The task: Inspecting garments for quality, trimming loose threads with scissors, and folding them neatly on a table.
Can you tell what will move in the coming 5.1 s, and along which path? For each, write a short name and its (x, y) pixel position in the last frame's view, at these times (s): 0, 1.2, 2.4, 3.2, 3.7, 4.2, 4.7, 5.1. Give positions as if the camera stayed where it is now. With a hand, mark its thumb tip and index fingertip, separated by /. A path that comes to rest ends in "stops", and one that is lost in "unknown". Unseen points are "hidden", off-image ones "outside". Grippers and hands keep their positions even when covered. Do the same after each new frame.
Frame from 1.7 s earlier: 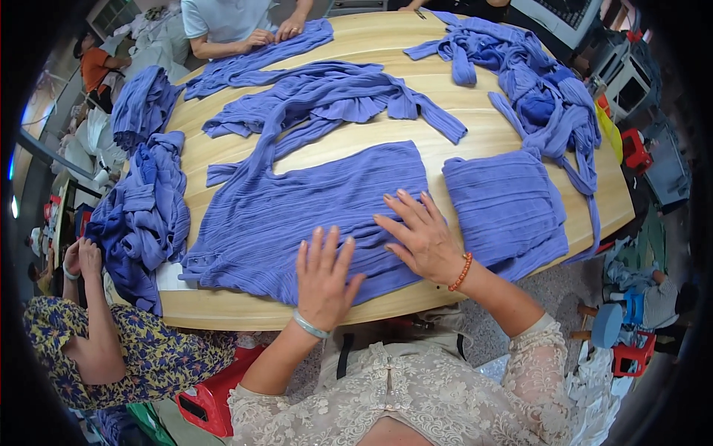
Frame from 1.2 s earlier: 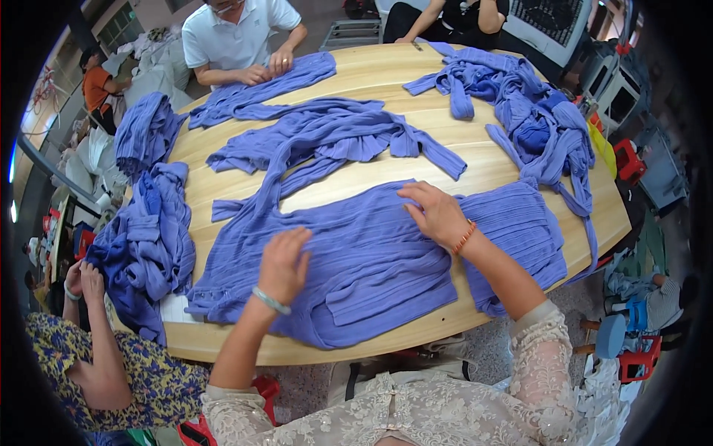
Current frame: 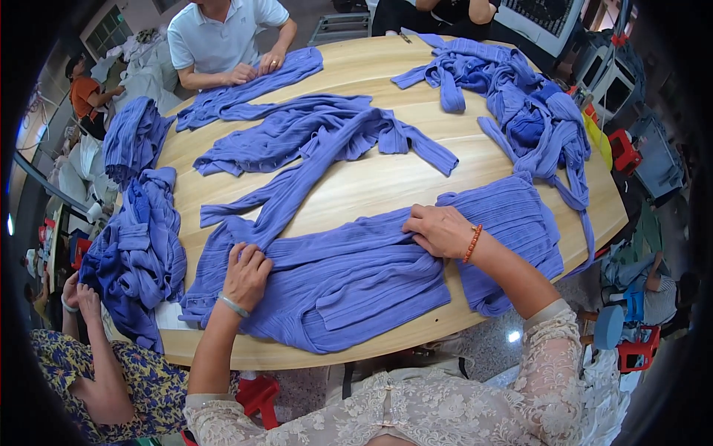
purple ribbed cardigan: (323, 284) (294, 298) (319, 292) (302, 292) (315, 288) (312, 291) (296, 285) (299, 280)
left hand: (266, 269)/(268, 265) (257, 266)/(255, 259) (304, 274)/(294, 247) (306, 278)/(292, 249) (309, 289)/(293, 256) (298, 290)/(272, 258) (218, 304)/(183, 301) (214, 304)/(201, 293)
right hand: (415, 236)/(411, 231) (482, 94)/(477, 83) (503, 131)/(508, 151) (387, 182)/(387, 159) (352, 223)/(347, 202) (363, 261)/(356, 231) (337, 267)/(325, 246) (263, 326)/(238, 284)

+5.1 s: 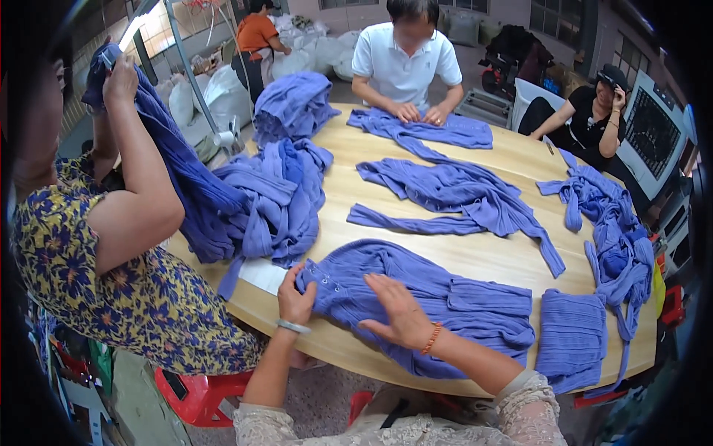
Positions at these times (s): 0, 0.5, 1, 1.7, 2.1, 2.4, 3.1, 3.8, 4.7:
purple ribbed cardigan: (412, 301) (419, 289) (466, 296) (474, 319) (462, 326) (466, 350) (472, 345) (453, 347) (562, 327)
left hand: (312, 281)/(304, 265) (332, 261)/(328, 237) (440, 315)/(436, 270) (435, 317)/(420, 282) (434, 323)/(438, 315) (435, 363)/(437, 350) (441, 349)/(447, 336) (423, 354)/(434, 347) (541, 322)/(545, 304)
right hand: (364, 323)/(370, 276) (316, 263)/(333, 227) (517, 279)/(514, 269) (528, 321)/(544, 299) unknown

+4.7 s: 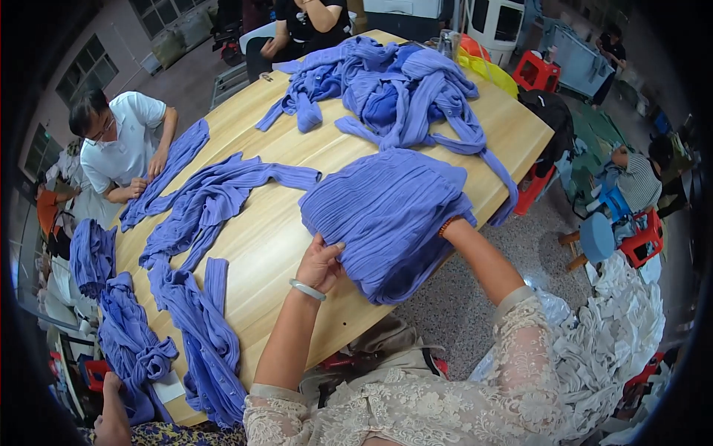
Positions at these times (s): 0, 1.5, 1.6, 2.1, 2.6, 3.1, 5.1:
purple buttoned cardigan: (206, 340) (204, 355) (205, 350) (257, 328) (266, 313) (289, 298) (289, 298)
left hand: (343, 244)/(338, 223) (253, 351)/(215, 344) (264, 346)/(223, 337) (270, 318)/(248, 295) (242, 287)/(219, 281) (223, 265)/(205, 269) (226, 273)/(205, 275)

